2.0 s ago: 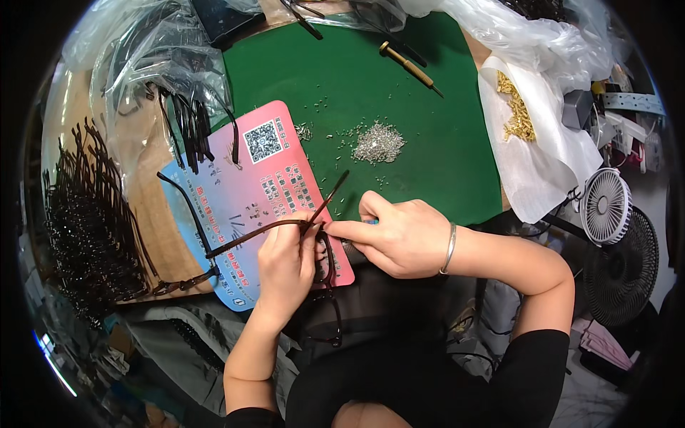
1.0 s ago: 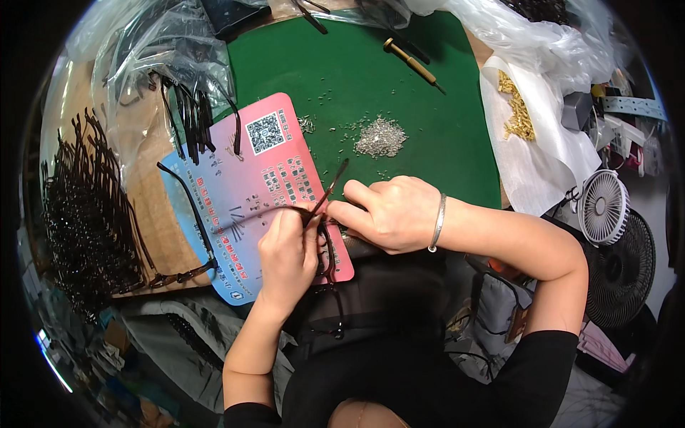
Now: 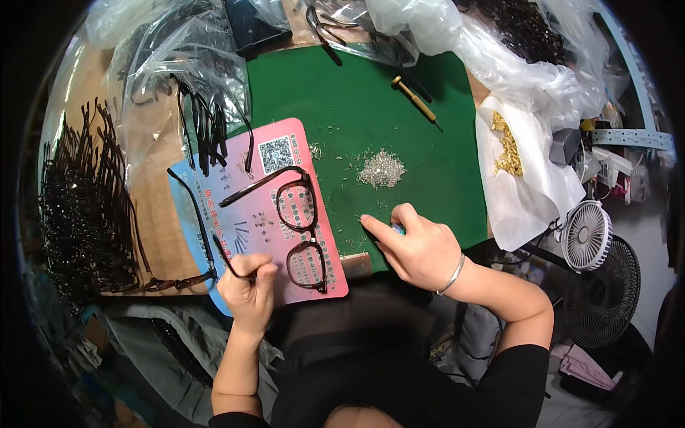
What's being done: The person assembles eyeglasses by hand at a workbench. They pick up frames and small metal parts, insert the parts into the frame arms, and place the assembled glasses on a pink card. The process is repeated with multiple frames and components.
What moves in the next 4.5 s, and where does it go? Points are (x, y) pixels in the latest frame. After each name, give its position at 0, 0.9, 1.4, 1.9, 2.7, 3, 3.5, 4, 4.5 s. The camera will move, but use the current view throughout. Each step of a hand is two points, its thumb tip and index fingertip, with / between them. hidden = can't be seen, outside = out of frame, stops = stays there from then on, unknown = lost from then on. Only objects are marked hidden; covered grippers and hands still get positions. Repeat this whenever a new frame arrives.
brass screwdriver with blue-green grip: (397, 229) (394, 223) (387, 245) (365, 265) (368, 262) (364, 250) (383, 241) (385, 236) (508, 164)
brown eyeglass frame: (308, 234) (300, 227) (302, 222) (302, 223) (316, 218) (294, 305) (187, 231) (193, 273) (193, 273)
dark temple arm: (224, 255) (306, 353) (286, 332) (294, 343) (297, 341) (365, 302) hidden hidden hidden
left hand: (273, 259)/(266, 260) (321, 293)/(323, 286) (323, 280)/(319, 278) (322, 277)/(320, 276) (336, 276)/(327, 277) (363, 331)/(348, 313) (225, 252)/(202, 241) (191, 148)/(186, 130) (243, 261)/(235, 237)
right hand: (390, 244)/(371, 220) (387, 240)/(362, 216) (378, 265)/(352, 248) (363, 283)/(336, 275) (367, 277)/(346, 259) (375, 261)/(360, 235) (385, 250)/(375, 227) (378, 248)/(374, 225) (499, 164)/(500, 165)

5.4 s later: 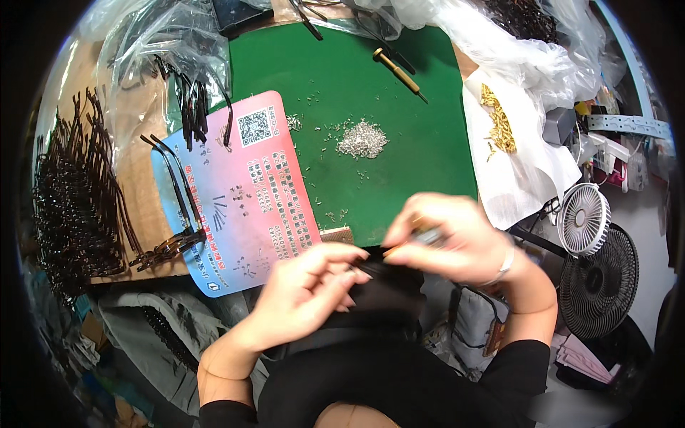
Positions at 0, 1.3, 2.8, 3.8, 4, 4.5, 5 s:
brass screwdriver with blue-green grip: (428, 232) (374, 236) hidden (337, 231) (335, 231) (352, 237) (372, 228)
pair of dark temple arms: (362, 260) hidden (318, 219) (314, 217) (311, 217) (311, 225) (345, 265)
left hand: (349, 277)/(357, 254) (353, 281)/(370, 258) (316, 229)/(314, 210) (310, 225)/(312, 205) (311, 223)/(311, 204) (312, 235)/(315, 213) (341, 258)/(350, 257)
right hand: (396, 257)/(395, 238) (357, 284)/(355, 235) (350, 252)/(328, 228) (337, 233)/(323, 230) (333, 236)/(321, 226) (355, 249)/(341, 226) (352, 250)/(358, 242)

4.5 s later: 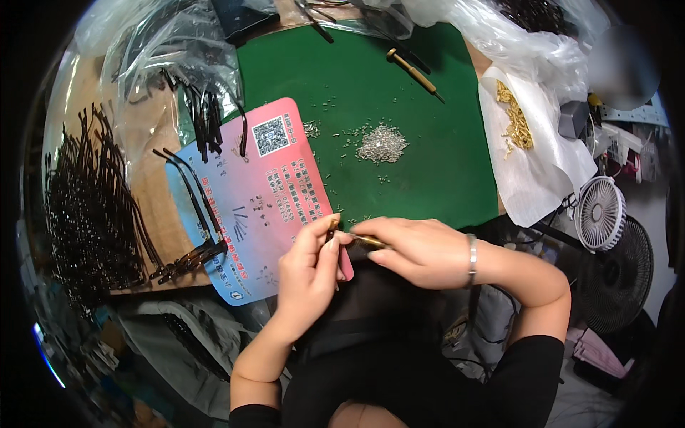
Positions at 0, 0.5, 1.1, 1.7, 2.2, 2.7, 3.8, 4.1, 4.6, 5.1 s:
brass screwdriver with blue-green grip: (374, 243) (393, 233) (437, 207) (427, 162) (428, 157) (460, 174) (437, 203) (455, 194) (475, 192) (454, 190)
pair of dark temple arms: (332, 232) (368, 271) (326, 156) (270, 10) (302, 128) (291, 320) (412, 239) (366, 257) (150, 278) (218, 298)
left hand: (333, 242)/(335, 220) (364, 265)/(372, 262) (334, 71)/(347, 61) (300, 8)/outside (344, 106)/(332, 80) (324, 305)/(314, 296) (430, 222)/(424, 218) (394, 239)/(392, 229) (163, 278)/(157, 270) (198, 280)/(202, 272)
right hand: (377, 255)/(362, 232) (375, 257)/(380, 248) (422, 215)/(428, 201) (423, 173)/(406, 162) (416, 192)/(400, 178) (438, 189)/(433, 172) (425, 219)/(424, 199) (434, 207)/(436, 190) (456, 190)/(459, 178) (434, 192)/(437, 181)

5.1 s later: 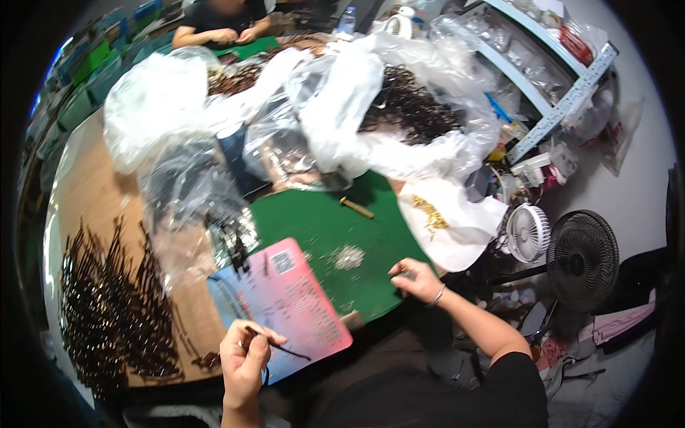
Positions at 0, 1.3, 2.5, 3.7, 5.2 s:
brass screwdriver with blue-green grip: (406, 275) hidden (412, 218) (316, 140) (412, 226)
pair of dark temple arms: (273, 347) (314, 321) (332, 338) (324, 322) (322, 326)
clear plastic bag of temple arms: (291, 148) (291, 148) (291, 148) (302, 144) (308, 164)
left hand: (261, 335)/(261, 333) (310, 317)/(311, 313) (331, 319)/(333, 305) (331, 302)/(341, 292) (316, 301)/(323, 289)
right hand: (392, 281)/(393, 274) (426, 220)/(431, 209) (402, 227)/(413, 229) (308, 148)/(327, 132) (409, 245)/(411, 240)

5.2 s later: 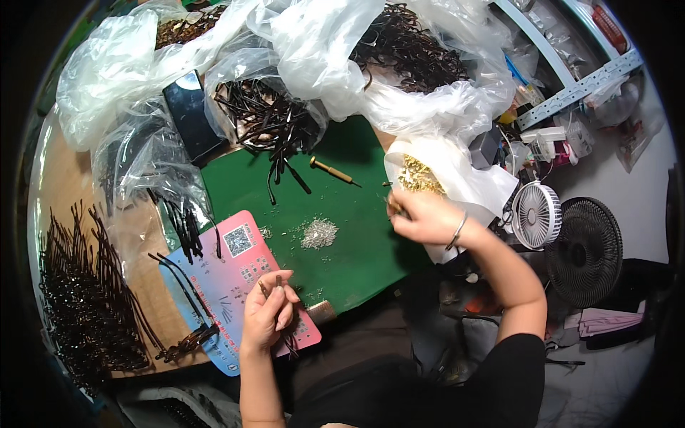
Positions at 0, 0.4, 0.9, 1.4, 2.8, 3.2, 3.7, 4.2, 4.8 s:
brass screwdriver with blue-green grip: (398, 195) (376, 179) (368, 275) (365, 285) (369, 264) (365, 263) (343, 284) (318, 305) (311, 305)
pair of dark temple arms: (285, 316) (291, 313) (336, 317) (327, 321) (290, 319) (294, 314) (288, 310) (295, 314) (295, 309)
left hand: (276, 286)/(286, 271) (290, 291)/(294, 274) (344, 308)/(351, 295) (335, 303)/(341, 289) (288, 317)/(288, 297) (296, 315)/(298, 295) (295, 311)/(292, 292) (295, 312)/(288, 288) (295, 310)/(289, 285)
right hand: (393, 220)/(395, 212) (384, 182)/(387, 179) (347, 283)/(342, 276) (336, 289)/(333, 283) (359, 286)/(345, 261) (355, 277)/(340, 257) (336, 305)/(316, 287) (310, 313)/(295, 298) (310, 311)/(301, 298)

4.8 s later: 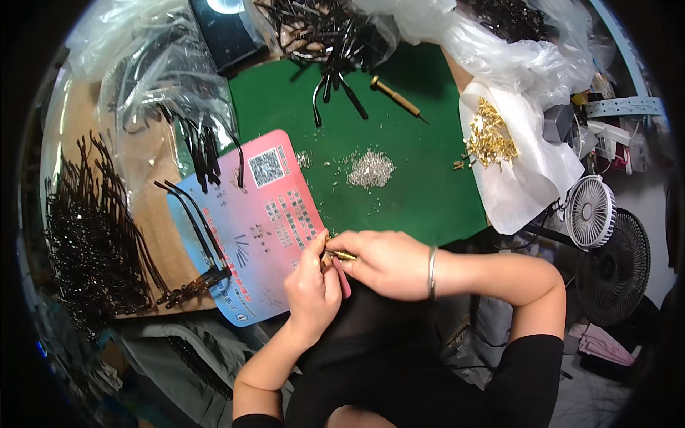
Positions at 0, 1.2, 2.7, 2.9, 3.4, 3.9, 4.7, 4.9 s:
brass screwdriver with blue-green grip: (346, 257) hidden (377, 290) (379, 234) (318, 233) (394, 224) (383, 226) (383, 223)
pair of dark temple arms: (325, 259) (272, 252) (290, 270) (286, 267) (291, 263) (320, 266) stops
brown eyeglass frame: hidden hidden (333, 282) (336, 286) (339, 290) (331, 298) (331, 301) (331, 304)
left hand: (325, 260)/(323, 229) (281, 251)/(262, 217) (284, 244)/(285, 241) (278, 243)/(277, 240) (284, 252)/(284, 241) (300, 259)/(311, 239) (313, 257)/(318, 241) (310, 255)/(316, 239)
right hand: (344, 265)/(334, 246) (410, 104)/(418, 102) (366, 310)/(359, 288) (359, 252)/(360, 236) (326, 253)/(314, 219) (390, 243)/(388, 214) (378, 239)/(350, 215) (375, 241)/(347, 221)

